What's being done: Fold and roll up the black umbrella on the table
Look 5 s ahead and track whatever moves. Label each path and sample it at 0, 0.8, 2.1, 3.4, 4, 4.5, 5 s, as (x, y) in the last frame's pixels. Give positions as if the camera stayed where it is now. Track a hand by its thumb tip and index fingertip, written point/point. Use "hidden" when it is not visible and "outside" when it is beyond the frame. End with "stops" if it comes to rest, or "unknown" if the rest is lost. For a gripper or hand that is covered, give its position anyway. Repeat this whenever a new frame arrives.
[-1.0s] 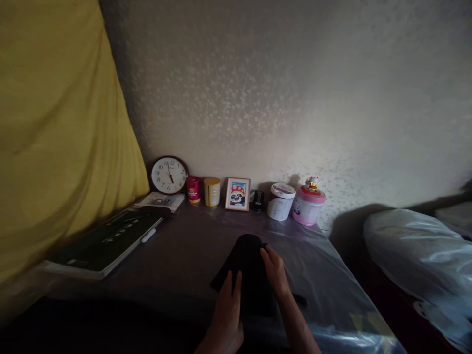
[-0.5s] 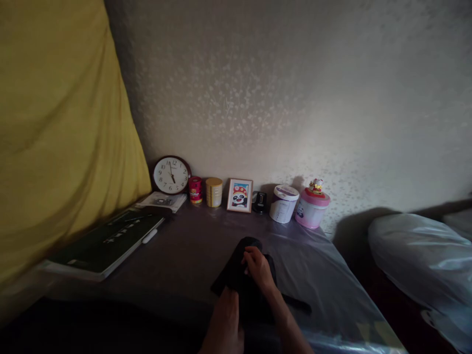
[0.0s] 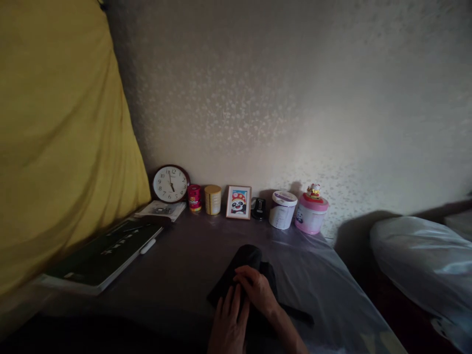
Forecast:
black folding umbrella: (243, 284) (243, 280) (253, 288) (254, 291) (251, 291) (252, 289) (257, 289)
left hand: (240, 330)/(250, 296) (225, 315)/(241, 290) (232, 336)/(232, 282) (247, 346)/(244, 292) (247, 335)/(249, 301) (235, 324)/(249, 295) (231, 330)/(243, 293)
right hand: (241, 276)/(234, 274) (247, 268)/(239, 263) unknown

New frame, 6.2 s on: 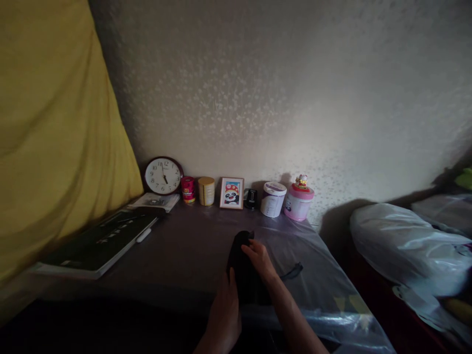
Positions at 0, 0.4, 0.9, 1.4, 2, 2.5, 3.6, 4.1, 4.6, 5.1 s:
left hand: (229, 306)/(234, 270) (227, 309)/(232, 285) (237, 297)/(242, 275) (231, 301)/(240, 273) (233, 301)/(241, 271) (233, 308)/(239, 269) (234, 301)/(235, 277) (230, 303)/(236, 270) (228, 302)/(232, 267) (234, 300)/(231, 267)
right hand: (243, 245)/(244, 241) (230, 253)/(232, 246) (227, 257)/(225, 265) (238, 251)/(230, 252) (269, 247)/(266, 248) (260, 257)/(260, 256) (229, 253)/(226, 262) (233, 256)/(226, 257) (250, 229)/(245, 230) (268, 260)/(263, 263)

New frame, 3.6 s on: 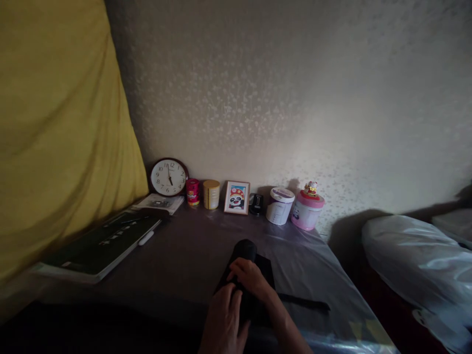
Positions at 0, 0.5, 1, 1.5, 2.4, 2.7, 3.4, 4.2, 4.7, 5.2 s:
left hand: (237, 320)/(239, 292) (233, 321)/(240, 283) (231, 319)/(236, 279) (237, 318)/(235, 279) (231, 327)/(234, 281) unknown
right hand: (233, 265)/(229, 274) (237, 268)/(230, 269) (255, 238)/(250, 239) (274, 274)/(269, 277) (243, 268)/(244, 258) (236, 270)/(236, 258) (230, 273)/(224, 271) (244, 242)/(240, 244) (269, 266)/(265, 266) (248, 271)/(253, 260)

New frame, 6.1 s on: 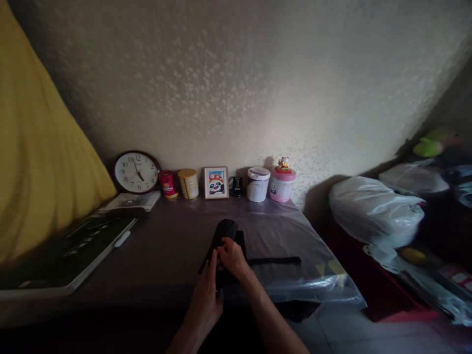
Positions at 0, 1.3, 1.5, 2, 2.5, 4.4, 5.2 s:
black folding umbrella: (224, 255) (225, 251) (225, 251) (222, 252) (223, 252) (226, 236) (255, 228)
right hand: (219, 249)/(218, 240) (246, 226)/(242, 226) (243, 232)/(239, 235) (233, 242)/(227, 240) (230, 238)/(228, 235) (228, 242)/(229, 233) (259, 221)/(262, 215)

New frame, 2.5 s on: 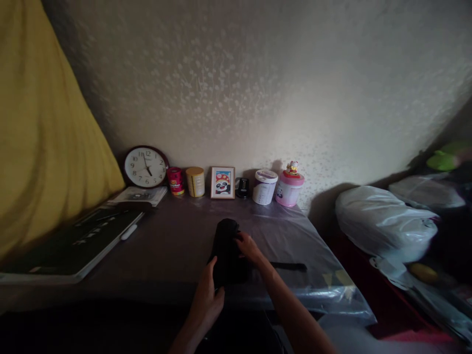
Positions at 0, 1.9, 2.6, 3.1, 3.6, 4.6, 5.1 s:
black folding umbrella: (228, 254) (232, 238) (264, 232) (269, 239) (256, 244) (240, 246) (237, 247)
right hand: (236, 240)/(234, 237) (235, 243)/(235, 234) (269, 225)/(270, 219) (272, 224)/(273, 221) (255, 227)/(257, 225) (237, 231)/(240, 229) (232, 235)/(238, 230)

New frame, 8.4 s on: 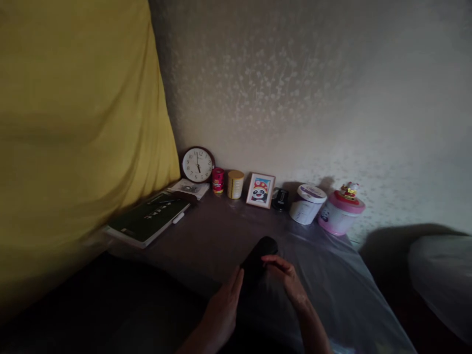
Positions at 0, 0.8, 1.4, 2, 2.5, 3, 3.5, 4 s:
black folding umbrella: (255, 264) (246, 264) (247, 262) (261, 255) (261, 261) (262, 265) (263, 266) (275, 277)
left hand: (227, 304)/(243, 271) (220, 281)/(223, 256) (221, 281)/(227, 259) (231, 290)/(226, 302) unknown
right hand: (268, 263)/(263, 259) (292, 278)/(287, 274) (293, 278)/(287, 274) unknown

